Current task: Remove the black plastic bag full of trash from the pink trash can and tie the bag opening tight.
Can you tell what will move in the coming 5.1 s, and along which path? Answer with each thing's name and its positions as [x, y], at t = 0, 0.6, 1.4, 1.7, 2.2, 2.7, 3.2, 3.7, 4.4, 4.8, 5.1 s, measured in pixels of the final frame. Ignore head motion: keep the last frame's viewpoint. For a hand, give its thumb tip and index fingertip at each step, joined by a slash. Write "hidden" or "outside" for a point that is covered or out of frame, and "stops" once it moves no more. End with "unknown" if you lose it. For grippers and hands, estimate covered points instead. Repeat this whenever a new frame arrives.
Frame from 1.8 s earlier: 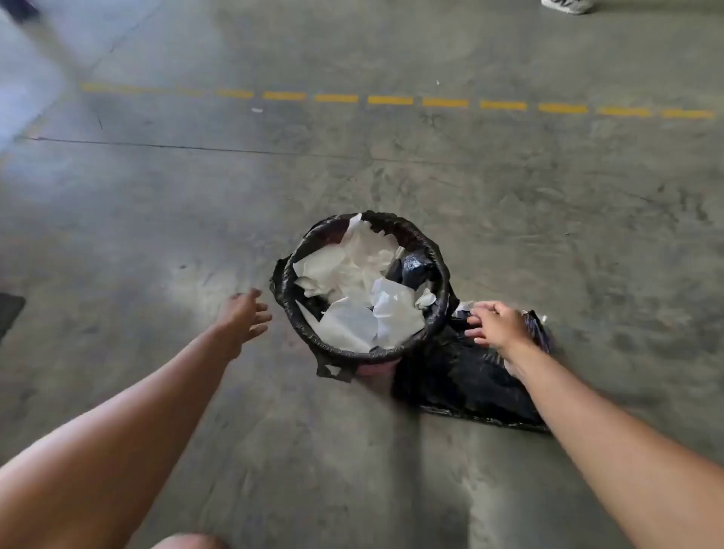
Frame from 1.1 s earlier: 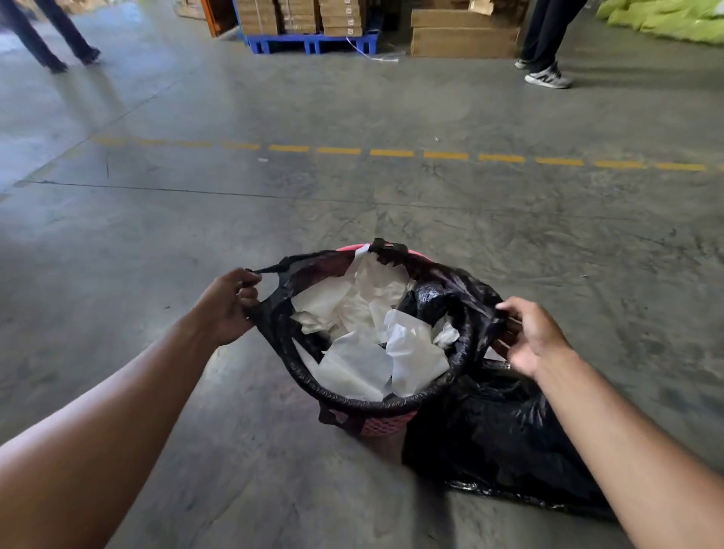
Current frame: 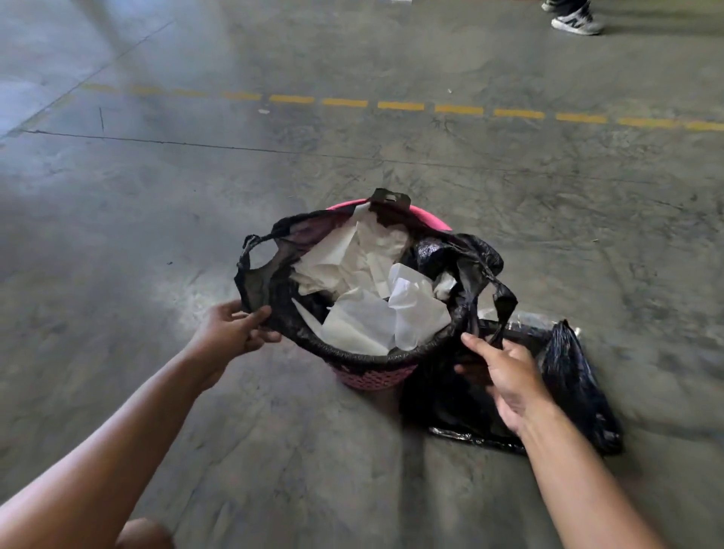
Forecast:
full black trash bag: [373, 289] [380, 283] [375, 280] [373, 285] [383, 314] [374, 303] [355, 301] [379, 303] stops
left hand: [272, 312]/[273, 316] [288, 227]/[270, 240] [328, 189]/[331, 206] [367, 209]/[375, 195] [435, 282]/[429, 246] [381, 192]/[407, 215] [379, 199]/[382, 223] [377, 277]/[375, 271] [323, 285]/[315, 295] [324, 276]/[316, 287] [334, 233]/[339, 260]
right hand: [458, 341]/[462, 343] [487, 249]/[498, 261] [332, 284]/[343, 293] [353, 264]/[359, 270] [391, 237]/[395, 242] [396, 224]/[378, 203] [377, 259]/[380, 264] [400, 232]/[365, 190] [445, 272]/[427, 276] [442, 285]/[431, 276] [437, 242]/[422, 241]

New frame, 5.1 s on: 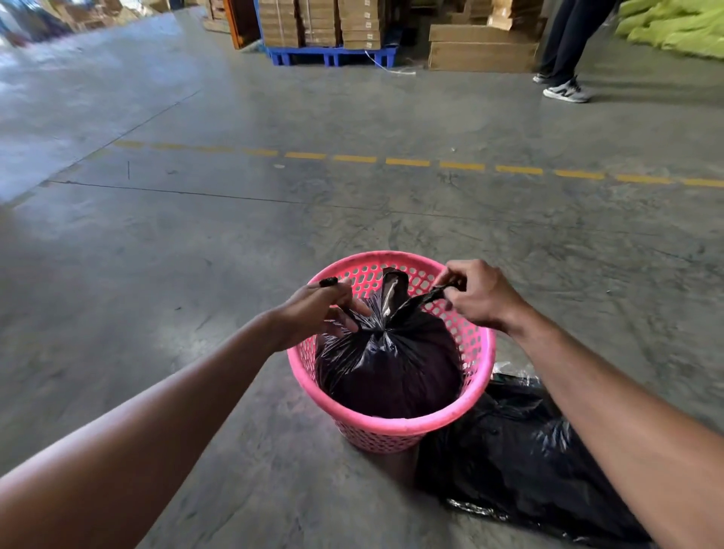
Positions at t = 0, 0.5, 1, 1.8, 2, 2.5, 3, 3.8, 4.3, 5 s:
full black trash bag: [389, 357] [380, 364] [390, 360] [392, 365] [392, 365] [390, 362] [376, 364] [375, 365] [382, 362] [385, 361]
left hand: [349, 282]/[354, 310] [358, 300]/[371, 306] [346, 282]/[361, 297] [422, 337]/[413, 317] [406, 309]/[415, 328] [378, 312]/[390, 318] [385, 303]/[386, 305] [372, 310]/[378, 306] [361, 324]/[365, 318] [377, 335]/[372, 310]
right hand: [453, 293]/[437, 292] [389, 346]/[389, 331] [437, 299]/[419, 296] [395, 271]/[386, 279] [414, 267]/[396, 261] [431, 307]/[427, 303] [386, 335]/[396, 327] [387, 335]/[387, 329] [399, 328]/[398, 323] [427, 319]/[441, 291]

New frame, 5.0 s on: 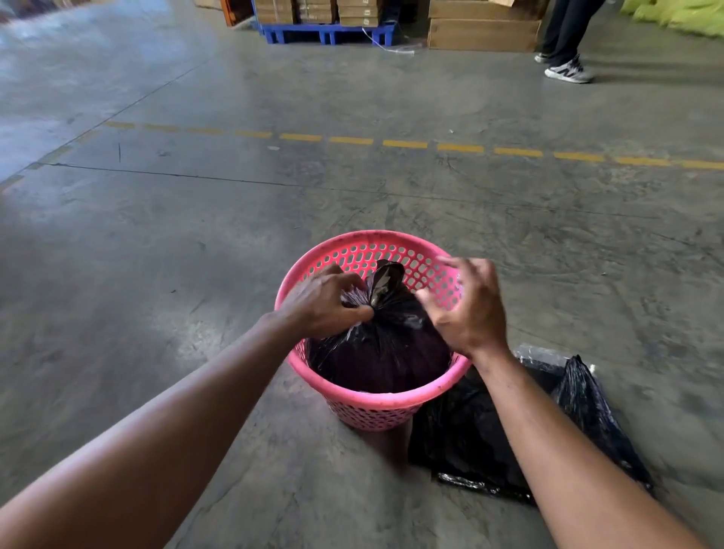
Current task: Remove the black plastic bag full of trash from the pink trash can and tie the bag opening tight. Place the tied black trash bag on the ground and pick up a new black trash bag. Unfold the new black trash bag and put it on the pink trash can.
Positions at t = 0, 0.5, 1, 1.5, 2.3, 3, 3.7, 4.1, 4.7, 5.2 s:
full black trash bag: [379, 340] [387, 334] [316, 181] [210, 282] [214, 335] stops
pink mesh trash can: [376, 331] [379, 333] [378, 341] [376, 330] [373, 329] [363, 324] [391, 333] [389, 333] [379, 331] [363, 342]
new empty black trash bag: [526, 424] [526, 424] [526, 424] [526, 424] [526, 424] [526, 424] [524, 429] [520, 424] [540, 385] [481, 203]
left hand: [370, 312]/[366, 288] [377, 306]/[372, 299] [236, 64]/[226, 69] [171, 227]/[144, 208] [225, 261]/[189, 243] [445, 391]/[432, 345] [473, 387]/[436, 377] [471, 385]/[434, 376] [464, 390]/[426, 384] [375, 86]/[328, 60]
right hand: [420, 296]/[435, 268] [476, 319]/[478, 319] [476, 322]/[477, 319] [469, 322]/[476, 319] [470, 321]/[475, 317] [478, 310]/[473, 315] [545, 454]/[546, 471] [521, 458]/[515, 475] [572, 356]/[550, 352] [573, 188]/[525, 182]

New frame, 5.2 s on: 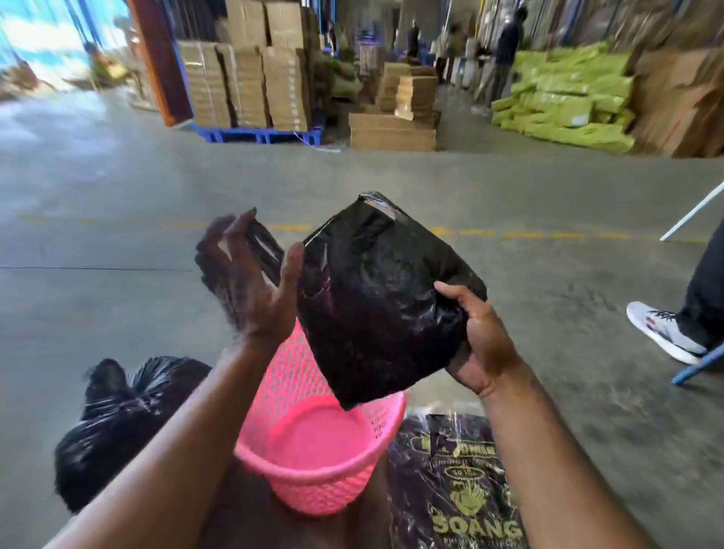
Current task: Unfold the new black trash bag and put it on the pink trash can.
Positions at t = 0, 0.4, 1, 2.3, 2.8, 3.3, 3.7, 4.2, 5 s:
new empty black trash bag: [379, 300] [326, 371] [307, 367] [315, 390] [303, 350] [321, 408] [305, 402] [307, 401] [317, 413]
left hand: [292, 237]/[258, 214] [302, 309]/[294, 326] [302, 305]/[307, 299] [276, 356]/[272, 374] [232, 295]/[233, 294] [250, 413]/[269, 394] [219, 389]/[210, 406] [210, 462]/[204, 384] [231, 371]/[231, 366]
right hand: [432, 289]/[406, 283] [367, 336]/[347, 337] [386, 295]/[401, 302] [373, 336]/[367, 346] [356, 293]/[358, 311] [359, 365]/[358, 357] [432, 380]/[390, 389] [410, 431]/[413, 358] [403, 370]/[405, 377]

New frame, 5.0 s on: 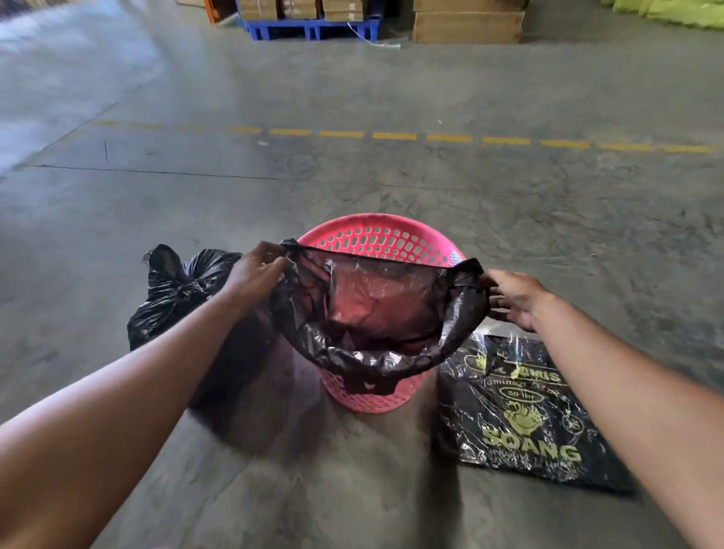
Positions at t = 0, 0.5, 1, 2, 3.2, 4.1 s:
pink mesh trash can: [373, 311] [373, 311] [373, 311] [374, 314] [374, 296] [379, 289]
new empty black trash bag: [376, 315] [380, 314] [380, 311] [375, 308] [376, 293] [375, 294]
left hand: [288, 261]/[288, 258] [320, 267]/[319, 251] [309, 221]/[304, 228] [293, 266]/[302, 279] [293, 291]/[289, 269] [291, 291]/[292, 275]
right hand: [476, 279]/[478, 287] [426, 283]/[430, 263] [440, 227]/[447, 234] [455, 276]/[454, 282] [461, 295]/[467, 269] [461, 292]/[465, 283]

